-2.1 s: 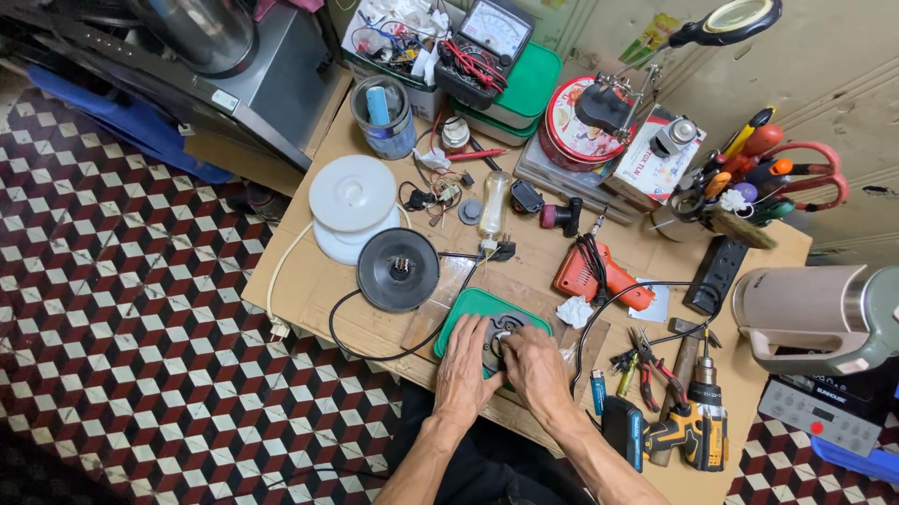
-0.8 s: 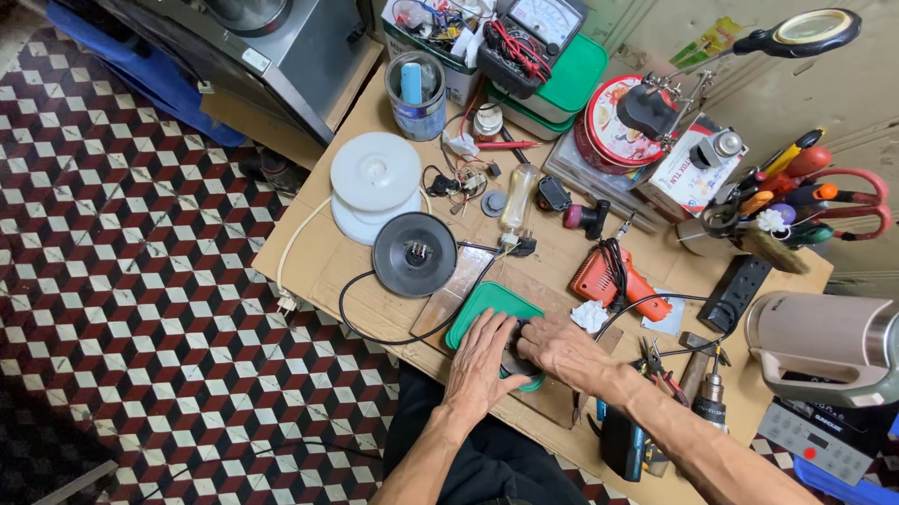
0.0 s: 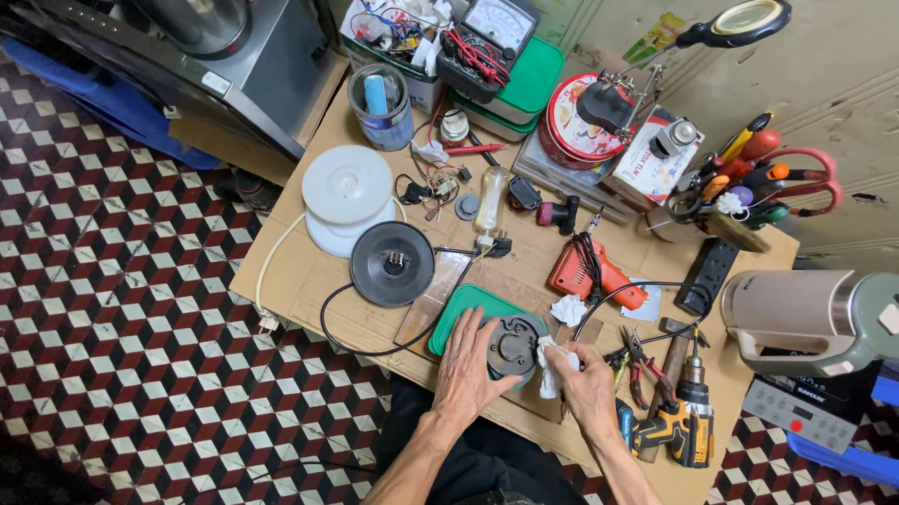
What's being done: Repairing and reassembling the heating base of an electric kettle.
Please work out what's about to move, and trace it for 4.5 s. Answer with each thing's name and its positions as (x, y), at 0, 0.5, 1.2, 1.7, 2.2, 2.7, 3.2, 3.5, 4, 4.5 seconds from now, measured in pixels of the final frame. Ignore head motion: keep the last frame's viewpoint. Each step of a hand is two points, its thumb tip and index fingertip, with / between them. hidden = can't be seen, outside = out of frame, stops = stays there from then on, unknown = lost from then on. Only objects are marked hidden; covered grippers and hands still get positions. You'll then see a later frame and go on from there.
grey kettle base bottom plate: (513, 348) (520, 355) (525, 341) (545, 330) (542, 331) (542, 323) (554, 328) (539, 330) (528, 325) (540, 327)
crumpled white tissue: (553, 365) (560, 365) (562, 351) (557, 375) (556, 370) (562, 344) (590, 326) (586, 337) (541, 345) (530, 360)
left hand: (514, 381)/(494, 318) (483, 315)/(486, 309) (516, 318)/(525, 322) (528, 316)/(532, 309) (527, 314)/(532, 309) (535, 308)/(536, 312) (547, 311)/(548, 304) (529, 305)/(540, 309) (518, 309)/(531, 304) (512, 315)/(531, 310)
right hand: (552, 350)/(554, 355) (547, 353)/(556, 360) (559, 354)/(562, 342) (553, 369)/(557, 362) (552, 365)/(560, 361) (564, 370)/(564, 347) (580, 355)/(583, 338) (581, 346)/(588, 327) (546, 354)/(544, 336) (542, 378)/(541, 353)

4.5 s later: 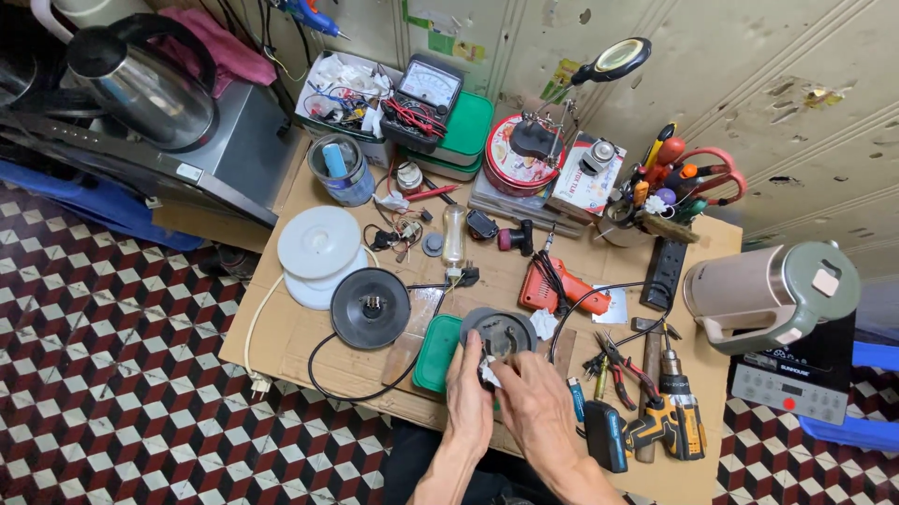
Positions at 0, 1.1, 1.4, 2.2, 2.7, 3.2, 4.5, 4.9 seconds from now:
grey kettle base bottom plate: (497, 342) (491, 332) (486, 343) (499, 348) (500, 371) (494, 387) (494, 363) (481, 340)
crumpled white tissue: (489, 372) (499, 364) (506, 327) (552, 337) (515, 335) (517, 357) (521, 377) (535, 385)
left hand: (469, 335)/(488, 329) (458, 339)/(477, 322) (465, 339)/(479, 321) (473, 334)/(478, 324) (478, 340)/(486, 325) (497, 347)/(502, 334) (489, 328)/(488, 323) (462, 312)/(464, 303)
right hand: (503, 387)/(497, 363) (508, 369)/(500, 355) (506, 338)/(504, 323) (547, 333)/(542, 328) (518, 340)/(521, 330) (521, 369)/(516, 347) (534, 391)/(531, 379) (541, 380)/(539, 364)

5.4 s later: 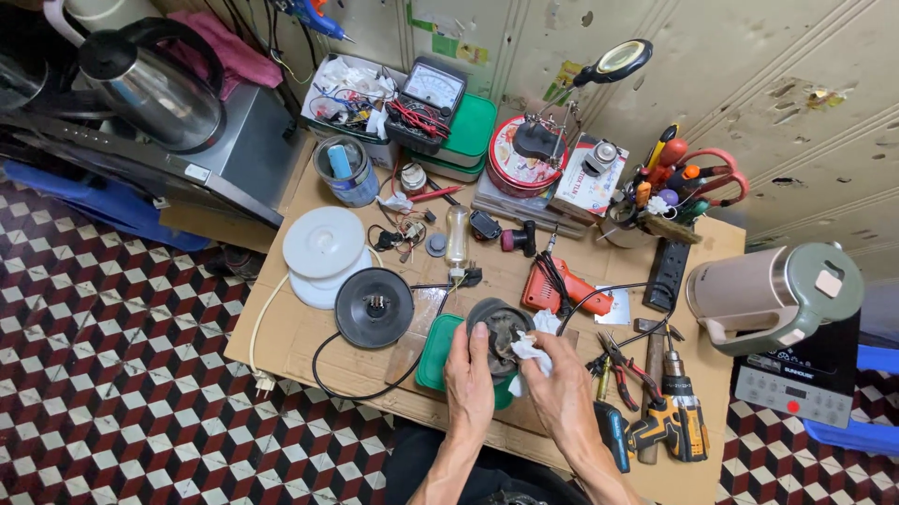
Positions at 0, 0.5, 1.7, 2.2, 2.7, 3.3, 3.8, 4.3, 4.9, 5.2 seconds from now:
grey kettle base bottom plate: (497, 338) (500, 337) (506, 340) (500, 336) (495, 355) (397, 355) (399, 373) (386, 351) (398, 364) (388, 373)
crumpled white tissue: (530, 356) (530, 384) (525, 380) (517, 368) (527, 341) (547, 339) (521, 309) (499, 288) stops
left hand: (479, 328)/(486, 327) (476, 329)/(484, 324) (482, 333)/(494, 329) (477, 331)/(494, 332) (465, 346)/(482, 348) (367, 357)/(374, 346) (370, 375)/(375, 369) (359, 344)/(365, 342) (371, 345)/(378, 343) (365, 358)/(377, 357)
right hand: (524, 358)/(529, 340) (526, 372)/(518, 373) (521, 366)/(521, 363) (520, 357)/(524, 350) (532, 335)/(536, 328) (559, 335)/(562, 331) (502, 381)/(503, 366) (474, 381)/(478, 375) (457, 366)/(464, 365) (465, 370)/(470, 367)

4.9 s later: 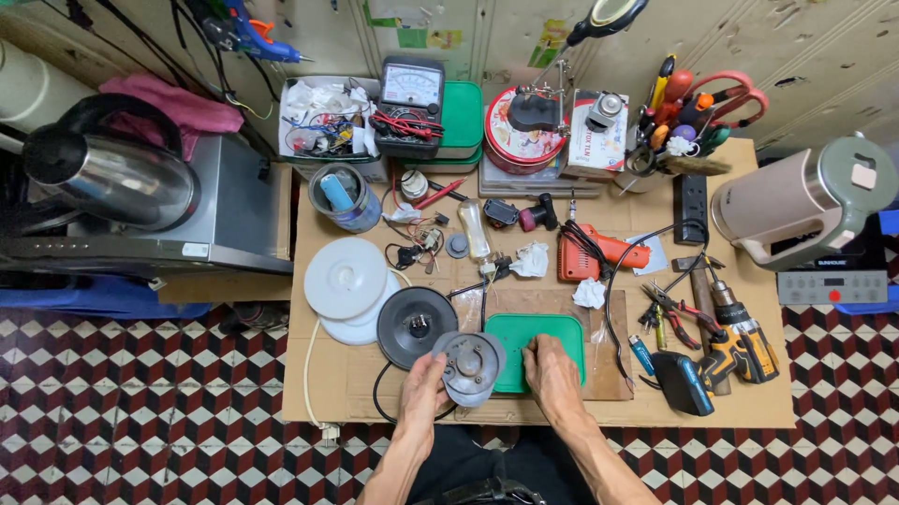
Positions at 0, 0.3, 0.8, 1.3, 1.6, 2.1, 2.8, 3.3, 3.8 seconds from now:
grey kettle base bottom plate: (468, 366) (460, 378) (507, 357) (523, 365) (524, 363) (516, 324) (507, 324) (499, 342) (476, 345)
left hand: (438, 356)/(439, 350) (436, 371)/(443, 365) (481, 345)/(485, 344) (500, 361)/(499, 357) (501, 358)/(495, 353) (493, 328)/(492, 326) (482, 327)/(480, 319) (475, 347)/(470, 342) (455, 359)/(451, 353)
right hand: (526, 350)/(533, 347) (534, 351)/(538, 347) (628, 340)/(626, 344) (620, 306)/(621, 306) (598, 317)/(599, 313) (637, 349)/(622, 362) (609, 360)/(608, 358) (559, 276)/(561, 262) (547, 258)/(546, 250)

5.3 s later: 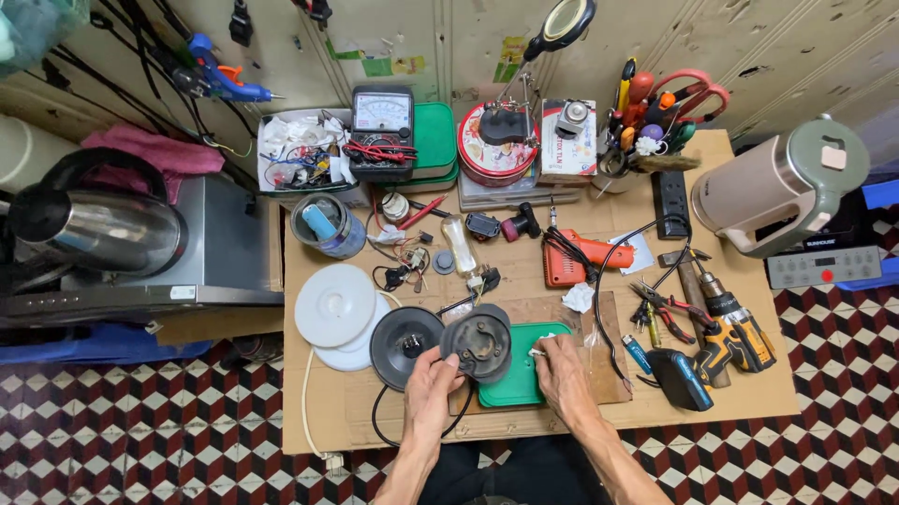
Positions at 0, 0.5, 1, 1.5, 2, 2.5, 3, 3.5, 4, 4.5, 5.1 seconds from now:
grey kettle base bottom plate: (478, 344) (526, 352) (516, 349) (517, 348) (519, 348) (520, 349) (519, 352) (519, 353) (518, 353) (516, 346) (466, 372)
crumpled white tissue: (541, 348) hidden hidden hidden hidden hidden hidden hidden hidden (542, 335) (533, 285)
left hand: (452, 357)/(451, 347) (507, 403)/(516, 383) (486, 346)/(496, 332) (503, 366)/(491, 335) (508, 370)/(494, 335) (507, 372)/(492, 337) (506, 373)/(493, 340) (506, 375)/(494, 341) (504, 373)/(490, 339) (486, 358)/(469, 333) (457, 370)/(465, 365)
right hand: (541, 354)/(540, 343) (552, 351)/(538, 349) (543, 350)/(528, 341) (544, 347)/(530, 341) (546, 347)/(532, 345) (546, 350)/(532, 346) (543, 352)/(530, 346) (542, 353)/(530, 351) (544, 352)/(530, 348) (540, 364)/(542, 338) (571, 316)/(570, 298)

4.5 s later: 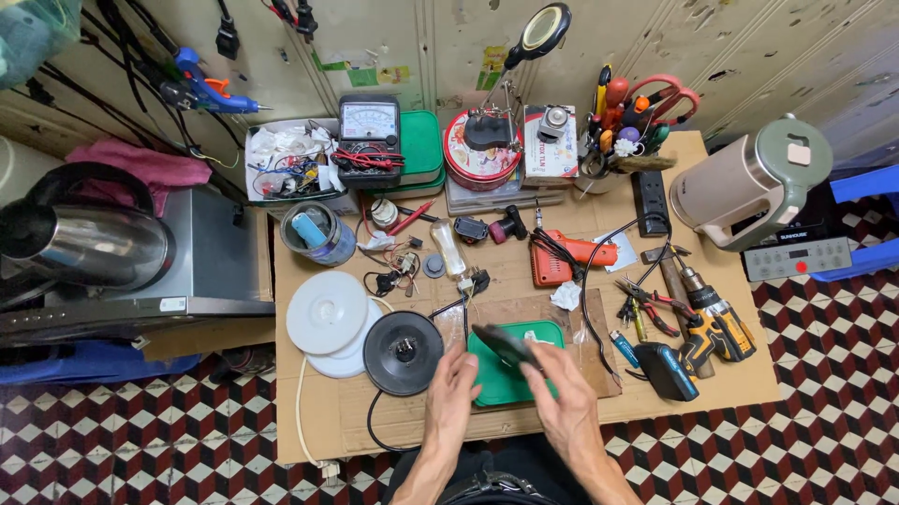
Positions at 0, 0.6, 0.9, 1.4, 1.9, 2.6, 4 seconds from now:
grey kettle base bottom plate: (507, 349) (460, 378) (479, 379) (506, 372) (488, 371) (524, 359) (510, 361)
crumpled white tissue: (532, 338) (522, 290) (513, 286) (503, 287) (445, 335) (311, 220) (318, 233)
left hand: (478, 363)/(461, 339) (451, 377)/(459, 371) (468, 382)/(473, 373) (500, 373)/(498, 362) (425, 340)/(432, 321) (307, 223)/(293, 218) (375, 374)/(370, 365)
right hand: (530, 366)/(532, 341) (560, 319)/(559, 301) (526, 304)/(530, 284) (513, 287)/(517, 285) (447, 329)/(446, 327) (546, 345)/(550, 328) (531, 384)/(543, 351)

